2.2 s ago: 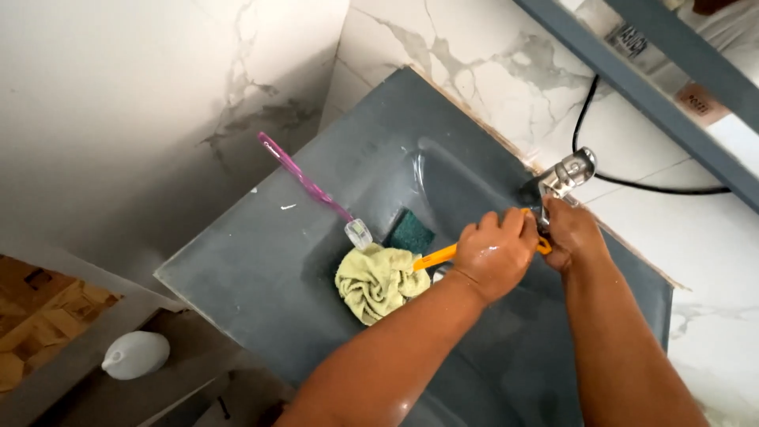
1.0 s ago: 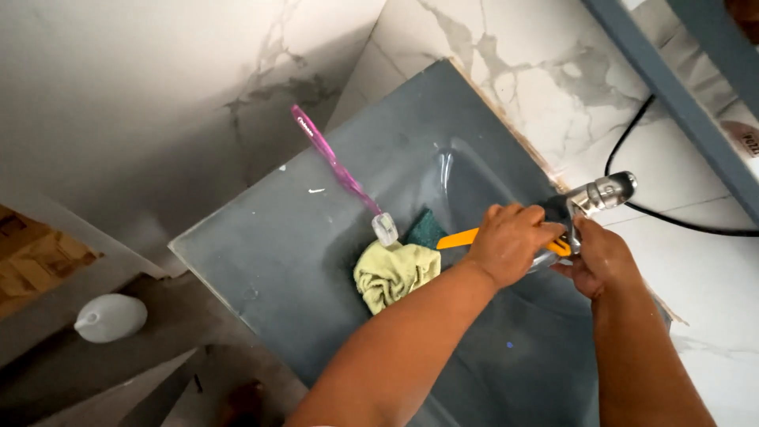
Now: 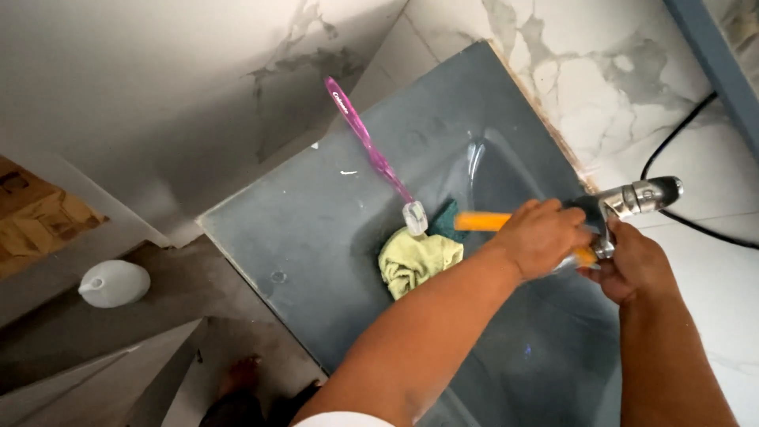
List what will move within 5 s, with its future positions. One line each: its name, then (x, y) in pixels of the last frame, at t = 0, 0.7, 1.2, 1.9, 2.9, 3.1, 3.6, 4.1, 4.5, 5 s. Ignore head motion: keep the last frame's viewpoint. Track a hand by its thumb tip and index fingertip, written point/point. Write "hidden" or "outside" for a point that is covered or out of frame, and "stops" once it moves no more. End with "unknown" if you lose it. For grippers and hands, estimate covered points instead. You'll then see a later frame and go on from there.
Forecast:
orange plastic scraper: (522, 231) (531, 242) (529, 236) (531, 238) (463, 162) (489, 135) (480, 138) (483, 147) (488, 144) (489, 139)
dark green scouring pad: (446, 222) (446, 222) (446, 222) (446, 222) (446, 222) (446, 222) (512, 278) (597, 234) (598, 238) (597, 241)
left hand: (572, 247)/(585, 248) (578, 254)/(583, 247) (576, 247)/(586, 242) (580, 247)/(589, 243) (482, 136)/(479, 128) (480, 138)/(486, 116) (475, 150)/(476, 122) (477, 154)/(478, 130) (483, 155)/(481, 128) (484, 151)/(483, 125)
right hand: (614, 220)/(591, 226) (615, 221)/(591, 228) (615, 222)/(592, 226) (619, 221)/(592, 221) (583, 237)/(596, 233) (467, 246)/(470, 217) (526, 293)/(530, 268) (591, 249)/(617, 239) (589, 253)/(591, 252) (584, 251)/(600, 248)

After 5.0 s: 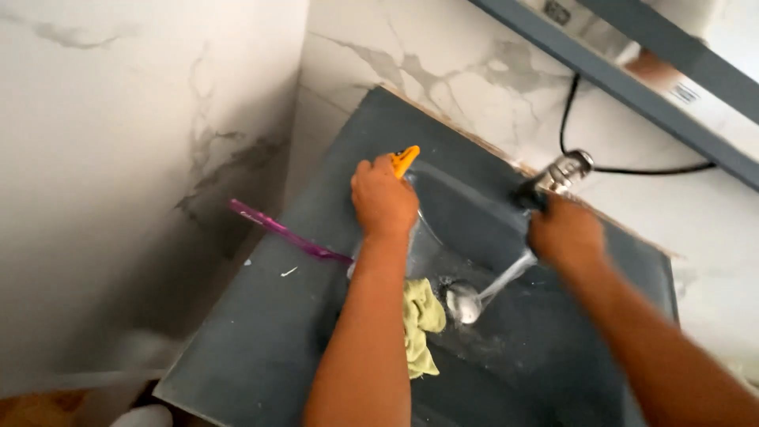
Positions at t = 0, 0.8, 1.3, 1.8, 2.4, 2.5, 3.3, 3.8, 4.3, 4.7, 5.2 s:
dark green scouring pad: (536, 206) (549, 239) (550, 239) (543, 238) (546, 241) (532, 219) (555, 248) (537, 241) (540, 241) (562, 231) (554, 259)
left hand: (401, 179)/(389, 158) (401, 184)/(391, 165) (399, 183)/(390, 165) (396, 183)/(389, 163) (397, 182)/(389, 165) (395, 181)/(389, 160) (393, 176)/(384, 160) (395, 177)/(383, 163) (394, 178)/(383, 162) (387, 169)/(380, 154) (388, 171)/(378, 154)
right hand: (529, 220)/(543, 209) (540, 237)/(530, 217) (544, 235)/(531, 217) (539, 233)/(529, 207) (532, 231)/(544, 200) (542, 197)/(560, 198) (547, 247)/(548, 205) (531, 234)/(546, 199) (532, 232)/(531, 199) (557, 207)/(537, 191) (562, 238)/(541, 208)

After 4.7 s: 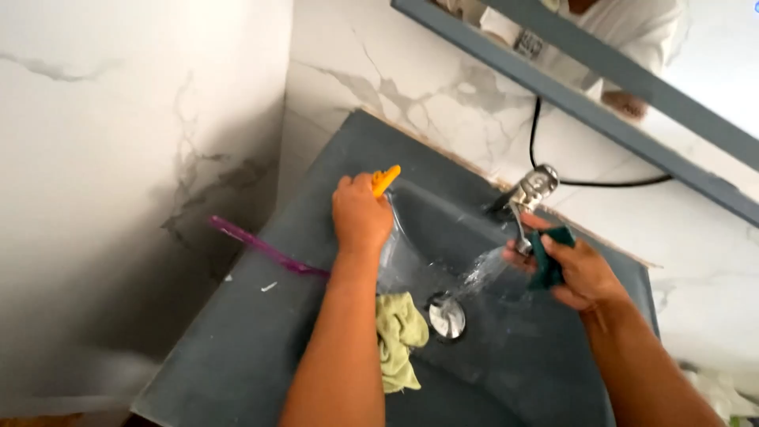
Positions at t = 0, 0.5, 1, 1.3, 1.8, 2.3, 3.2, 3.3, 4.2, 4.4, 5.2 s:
orange plastic scraper: (381, 186) (375, 188) (363, 196) (346, 209) (351, 207) (353, 212) (356, 226) (355, 224) (345, 249) (351, 263) (351, 263)
dark green scouring pad: (549, 256) (542, 284) (531, 272) (531, 261) (512, 251) (491, 241) (498, 236) (504, 249) (504, 311) (470, 306) (517, 268)
left hand: (380, 195)/(373, 180) (381, 196)/(372, 180) (380, 197)/(371, 183) (378, 199)/(366, 181) (388, 194)/(378, 175) (381, 196)/(371, 179) (380, 195)/(368, 180) (379, 196)/(367, 181) (387, 267)/(385, 243) (471, 300)/(455, 268) (526, 266)/(527, 246)
right hand: (543, 234)/(524, 217) (549, 264)/(529, 233) (522, 277)/(515, 239) (525, 267)/(520, 228) (513, 255)/(521, 228) (505, 251)/(503, 231) (508, 254)/(499, 225) (514, 257)/(497, 230) (502, 316)/(498, 309) (481, 303)/(479, 290) (497, 300)/(492, 294)

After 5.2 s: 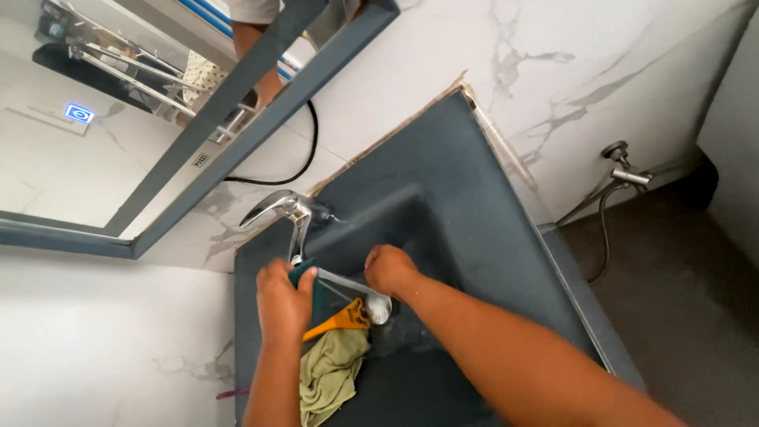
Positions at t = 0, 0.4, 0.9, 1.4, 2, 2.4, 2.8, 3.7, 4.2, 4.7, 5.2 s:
orange plastic scraper: (338, 321) (338, 321) (338, 321) (338, 321) (338, 321) (338, 321) (338, 321) (338, 321) (338, 321) (338, 321) (332, 336)
dark green scouring pad: (305, 285) (311, 273) (315, 285) (318, 286) (315, 289) hidden hidden (312, 279) (318, 281) (370, 310) (430, 343)
left hand: (314, 271)/(292, 270) (301, 254)/(277, 254) (306, 257)/(287, 257) (301, 251)/(296, 251) (301, 257)/(296, 251) (298, 239)/(297, 240) (296, 237)/(295, 237) (315, 261)/(301, 247) (305, 254)/(299, 249) (302, 244)/(297, 242) (349, 327)/(342, 307)
right hand: (373, 275)/(370, 272) (373, 273)/(369, 269) (375, 271)/(372, 271) (376, 268)/(374, 266) (381, 275)/(378, 268) (383, 268)/(380, 264) (378, 264)/(377, 262) (386, 263)/(386, 257) (391, 258)/(387, 251) (389, 260)/(385, 247) (392, 249)/(387, 244)

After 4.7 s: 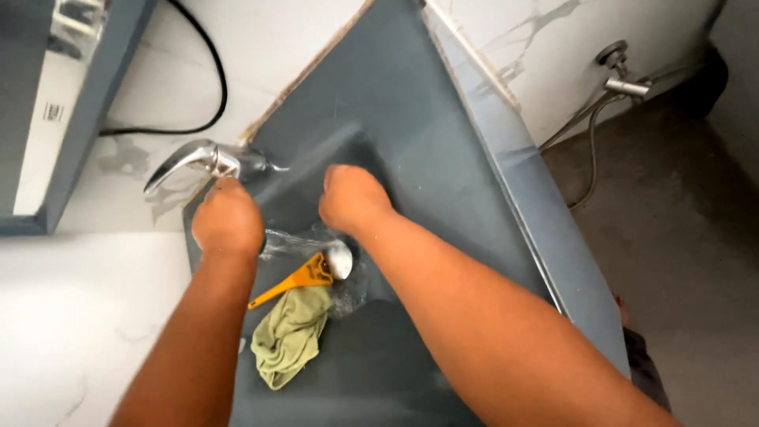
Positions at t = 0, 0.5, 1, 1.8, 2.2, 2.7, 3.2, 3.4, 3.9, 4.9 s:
orange plastic scraper: (294, 280) (301, 283) (288, 291) (313, 210) (320, 206) (320, 210) (321, 208) (327, 198) (322, 198) (317, 201)
dark green scouring pad: (311, 270) (378, 302) stops
left hand: (234, 197)/(231, 196) (307, 281)/(298, 260) (297, 298)/(283, 285) (321, 244)/(314, 230) (291, 362)/(269, 344) (319, 398)/(294, 387) (320, 398)/(300, 387) (320, 401)/(301, 389) stops
right hand: (336, 208)/(331, 193) (337, 195)/(333, 190) (338, 208)/(329, 189) (309, 217)/(305, 199) (299, 226)/(292, 211) (287, 217)/(286, 210) (288, 224)/(286, 216) (297, 210)/(292, 205) (291, 220)/(286, 212) (287, 230)/(284, 217)

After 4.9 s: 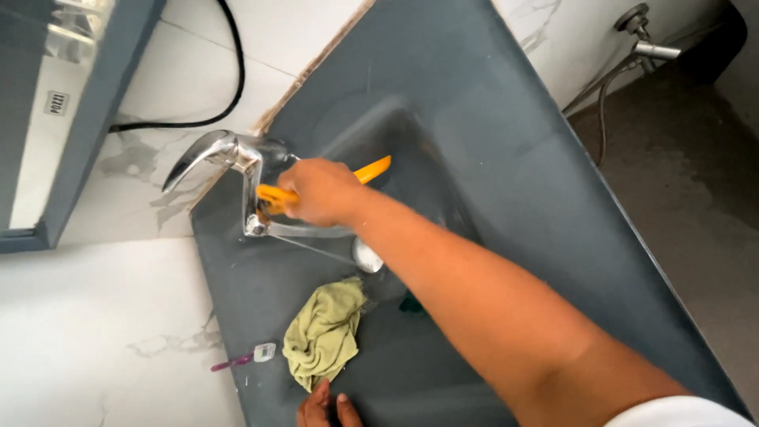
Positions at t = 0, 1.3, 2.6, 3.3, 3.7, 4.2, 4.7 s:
orange plastic scraper: (320, 187) (314, 201) (296, 204) (305, 208) (313, 201) (312, 189) (310, 175)
right hand: (293, 223)/(288, 208) (285, 221)/(281, 204) (287, 222)/(285, 208) (283, 238)/(273, 218) (279, 222)/(270, 208) (285, 201)/(276, 194) (291, 197)/(275, 191)

